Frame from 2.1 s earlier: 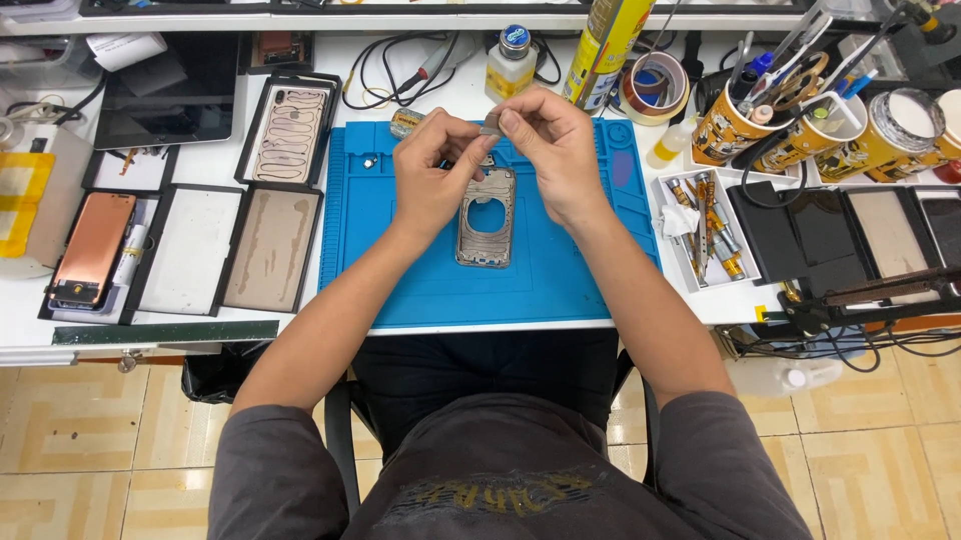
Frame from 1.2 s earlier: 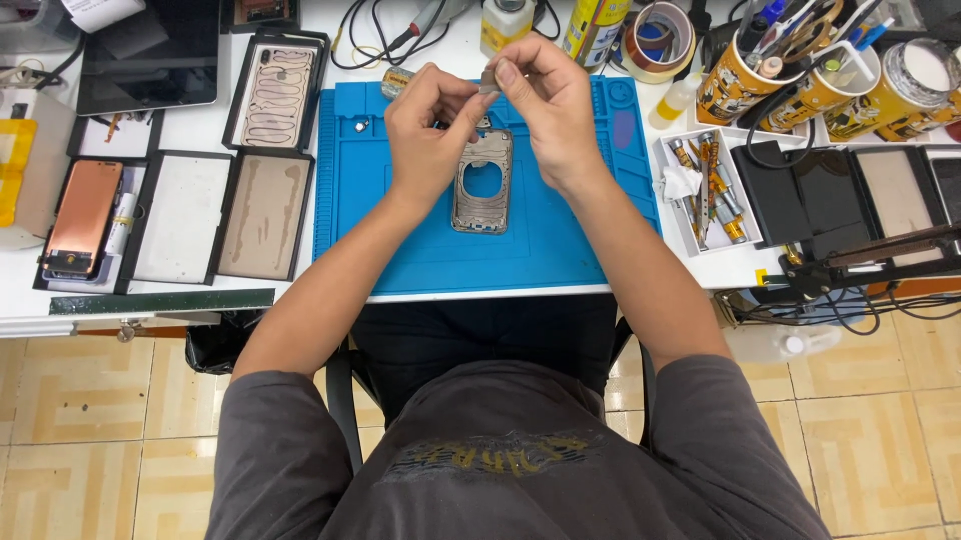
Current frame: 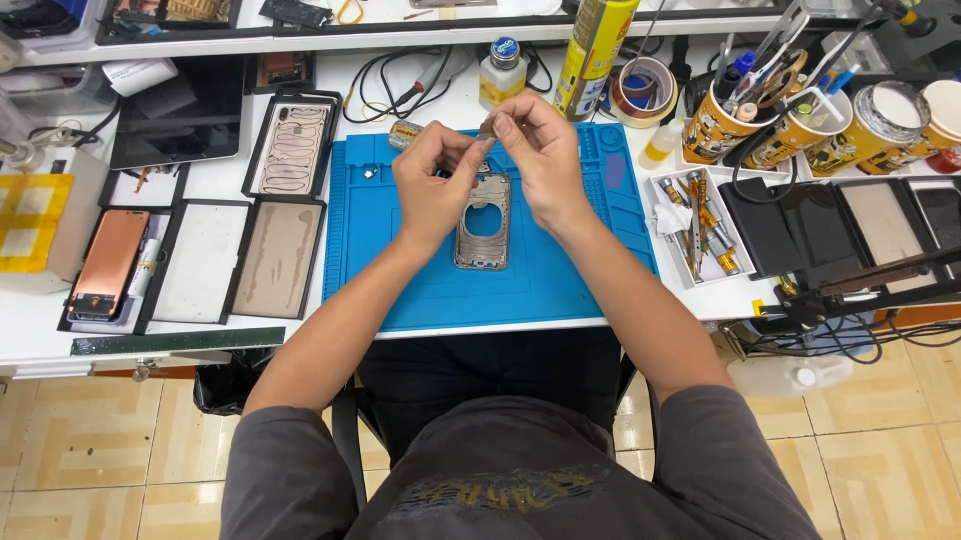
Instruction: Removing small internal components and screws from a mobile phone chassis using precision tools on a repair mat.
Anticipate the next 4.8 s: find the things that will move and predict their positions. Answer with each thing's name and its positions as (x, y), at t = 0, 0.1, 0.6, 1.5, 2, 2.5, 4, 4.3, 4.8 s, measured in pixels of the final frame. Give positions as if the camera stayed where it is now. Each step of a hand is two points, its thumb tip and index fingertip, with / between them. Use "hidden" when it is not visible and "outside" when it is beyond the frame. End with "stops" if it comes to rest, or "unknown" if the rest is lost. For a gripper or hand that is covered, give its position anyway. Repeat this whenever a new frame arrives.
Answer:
black and gold rotary tool: hidden hidden (446, 161) (429, 206) (424, 201) (409, 196) (417, 199) (434, 207) (494, 204)
small razor blade: (488, 126) (488, 126) (500, 141) (523, 168) (535, 181) stops
left hand: (488, 143)/(476, 158) (488, 142)/(476, 157) (480, 136)/(470, 146) (453, 124)/(446, 133) (421, 106)/(430, 104) (386, 87)/(394, 89) (420, 99)/(438, 110) (442, 114)/(456, 126) (392, 88)/(415, 100)
right hand: (495, 117)/(491, 122) (495, 116)/(492, 121) (509, 133)/(507, 136) (543, 162)/(541, 166) (530, 146)/(534, 151) (569, 94)/(554, 119) (431, 187)/(451, 137) (417, 211)/(416, 162) (459, 199)/(445, 182)

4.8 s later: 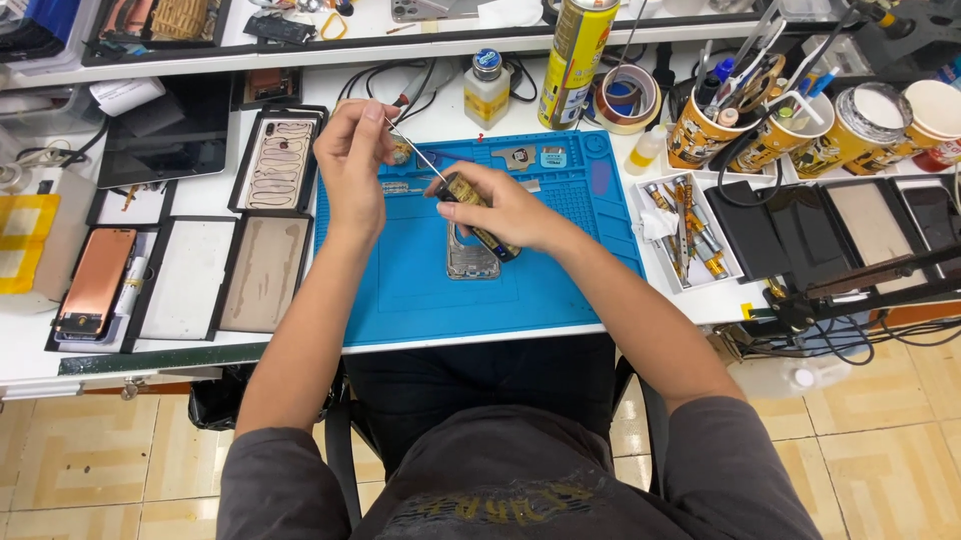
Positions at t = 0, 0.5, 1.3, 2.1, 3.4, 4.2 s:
metal phone chassis with round hole: (471, 247) (471, 247) (463, 227) (451, 212) (405, 190) (404, 194)
black and gold rotary tool: (478, 214) (512, 196) (505, 197) (506, 181) (494, 186) (479, 204)
left hand: (371, 103)/(395, 113) (458, 183)/(450, 192) (441, 181)/(428, 171) (468, 179)/(451, 148) (372, 113)/(442, 126) (389, 116)/(451, 133)
right hand: (441, 210)/(428, 193) (477, 161)/(479, 161) (474, 154)/(476, 167) (489, 131)/(480, 136) (467, 198)/(440, 144) (453, 209)/(427, 162)

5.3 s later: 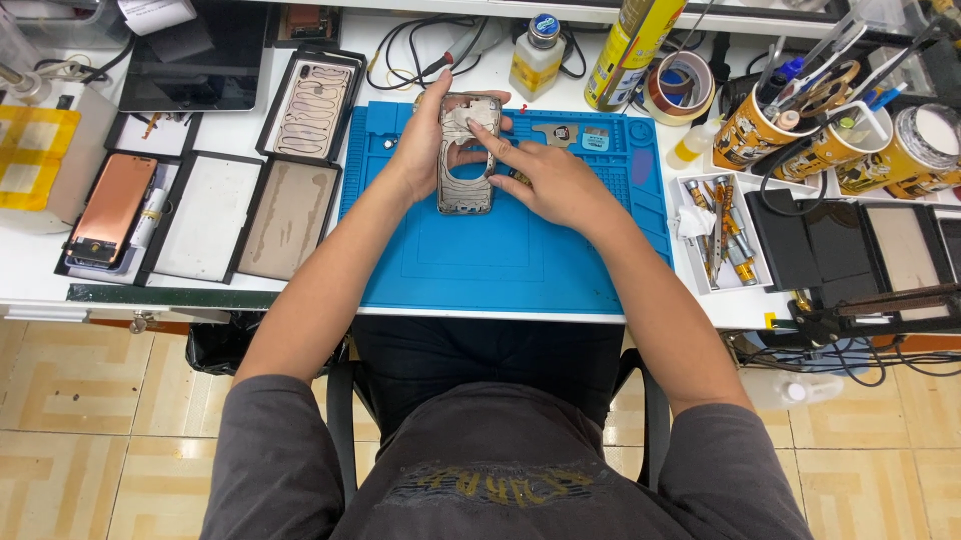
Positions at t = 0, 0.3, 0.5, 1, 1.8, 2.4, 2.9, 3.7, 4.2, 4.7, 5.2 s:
black and gold rotary tool: (520, 177) (520, 176) (520, 177) (520, 177) (523, 177) (522, 176) (505, 183) (497, 190) stops
left hand: (449, 71)/(509, 98) (450, 71)/(508, 97) (450, 73)/(508, 97) (451, 73)/(510, 97) (453, 74)/(511, 98) (449, 75)/(508, 94) (440, 87)/(495, 85) (445, 89)/(493, 80) (430, 81)/(481, 76) stops
right hand: (494, 182)/(475, 126) (493, 181)/(474, 126) (495, 181)/(476, 125) (494, 184)/(477, 125) (497, 181)/(478, 124) (496, 182)/(477, 125) (482, 186)/(467, 131) (468, 198)/(468, 123) stops

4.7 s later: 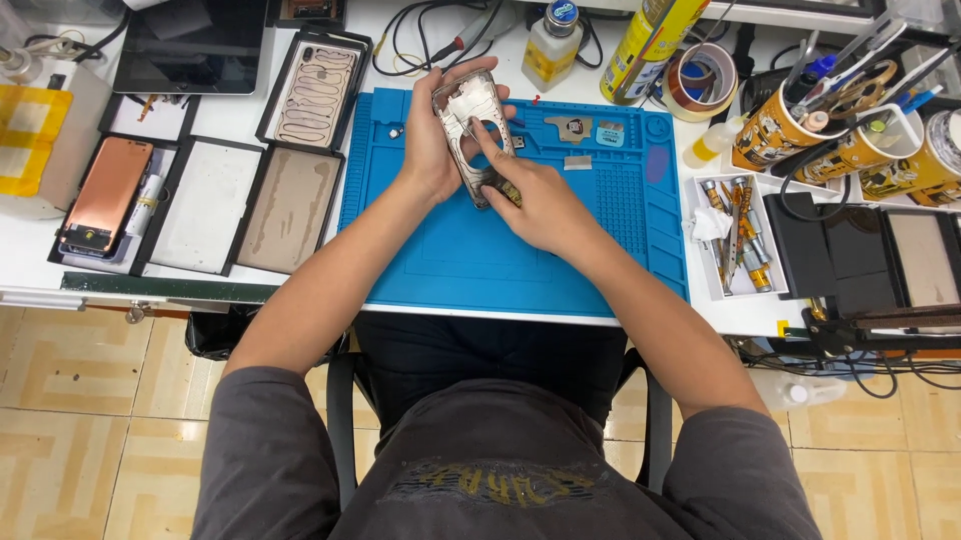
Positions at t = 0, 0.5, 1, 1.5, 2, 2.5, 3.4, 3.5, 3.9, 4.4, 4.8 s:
metal phone chassis with round hole: (475, 137) (474, 135) (475, 136) (478, 138) (473, 161) (471, 168) stops
black and gold rotary tool: (509, 191) (508, 190) (509, 192) (509, 195) (533, 186) stops
left hand: (442, 69)/(495, 63) (443, 69)/(495, 62) (445, 69)/(497, 63) (449, 71)/(502, 64) (453, 53)/(521, 108) (455, 52)/(526, 122) (456, 55)/(525, 124) (457, 55)/(526, 122) (458, 56)/(526, 119) (451, 52)/(528, 119) (449, 50)/(531, 116)
right hand: (481, 191)/(475, 121) (481, 192)/(473, 122) (483, 193)/(473, 125) (483, 196)/(473, 129) (503, 194)/(481, 135) (504, 192)/(481, 136) (510, 190)/(484, 136) (510, 190)/(484, 136) (511, 188)/(488, 132) (504, 193)/(484, 135) (502, 195)/(480, 135)

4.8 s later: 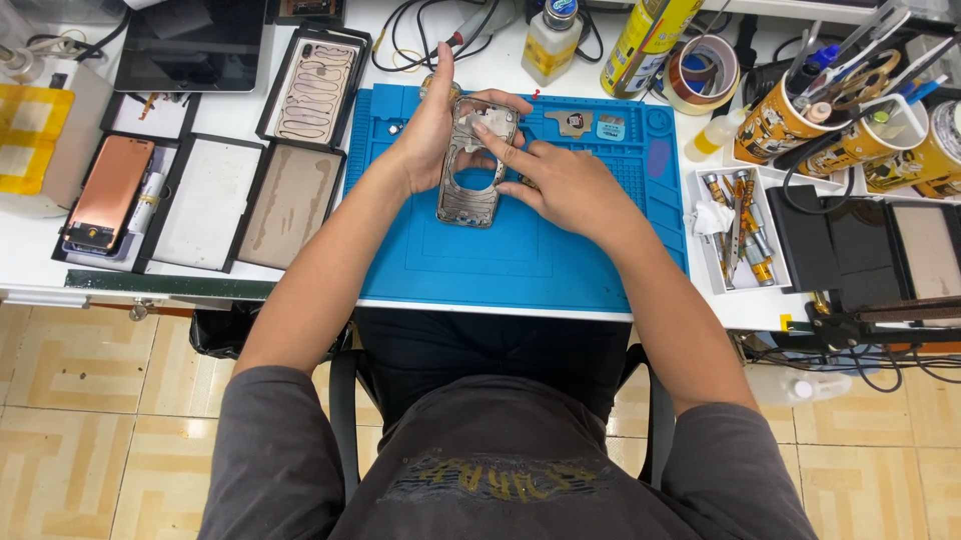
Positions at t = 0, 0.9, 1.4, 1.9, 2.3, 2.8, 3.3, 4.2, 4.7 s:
metal phone chassis with round hole: (476, 164) (474, 163) (469, 158) (466, 150) (466, 148) stops
black and gold rotary tool: (529, 183) (529, 183) (533, 180) (540, 173) stops
left hand: (446, 45)/(528, 111) (440, 43)/(528, 111) (429, 41)/(521, 107) (414, 34)/(510, 92) (411, 35)/(508, 88) (414, 34)/(513, 89) (406, 33)/(506, 82) stops
right hand: (501, 191)/(478, 130) (501, 192)/(479, 134) (506, 187)/(483, 130) (511, 182)/(491, 121) (514, 178)/(494, 113) (511, 180)/(491, 118) (514, 175)/(496, 109) (519, 170)/(502, 104) (514, 174)/(495, 110)

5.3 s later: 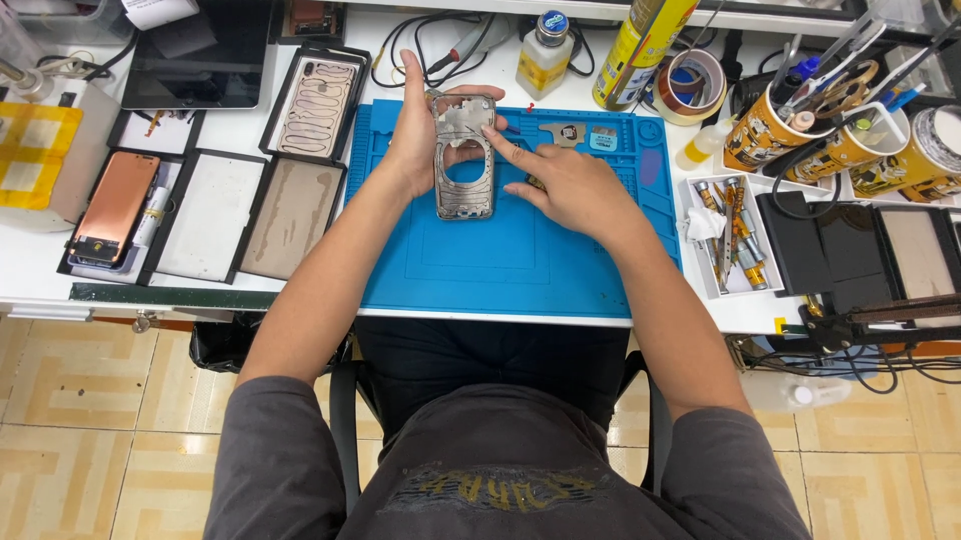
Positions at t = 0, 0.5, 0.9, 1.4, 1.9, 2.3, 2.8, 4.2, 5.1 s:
left hand: (406, 51)/(503, 95) (412, 55)/(508, 101) (425, 60)/(513, 100) (460, 91)/(514, 96) (467, 83)/(516, 98) (466, 80)/(517, 101) (467, 80)/(518, 100) (460, 72)/(514, 103) (459, 72)/(515, 103)

